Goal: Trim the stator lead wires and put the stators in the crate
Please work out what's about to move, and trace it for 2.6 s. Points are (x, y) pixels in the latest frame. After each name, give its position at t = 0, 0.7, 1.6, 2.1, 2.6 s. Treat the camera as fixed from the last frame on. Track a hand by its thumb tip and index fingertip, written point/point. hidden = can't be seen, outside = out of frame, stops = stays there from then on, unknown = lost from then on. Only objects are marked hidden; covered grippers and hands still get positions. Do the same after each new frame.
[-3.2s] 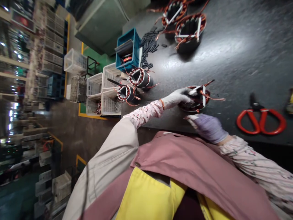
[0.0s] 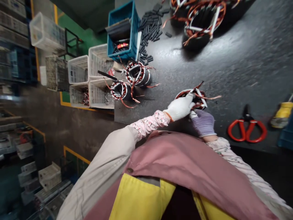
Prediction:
small copper-wound stator: (190, 104) (184, 100) (187, 101) (188, 100) hidden
left hand: (193, 103)/(192, 96) (198, 121)/(201, 118) (191, 117)/(189, 105) (192, 136)/(201, 130) unknown
right hand: (190, 113)/(188, 113) (198, 107)/(192, 100) (209, 105)/(208, 102) (196, 109)/(199, 110) (234, 119)/(231, 114)

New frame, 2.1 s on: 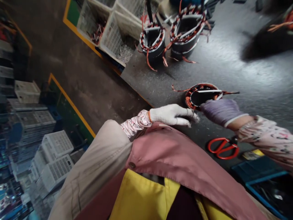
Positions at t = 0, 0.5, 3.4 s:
small copper-wound stator: (203, 98) hidden (193, 99)
right hand: (204, 110)/(205, 112) (232, 132)/(231, 128) (235, 102)/(258, 97)

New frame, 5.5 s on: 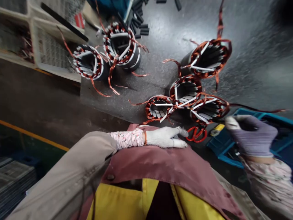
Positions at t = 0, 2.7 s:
left hand: (186, 146)/(188, 135) (188, 156)/(189, 152)
right hand: (228, 120)/(233, 121) (177, 107)/(182, 105)

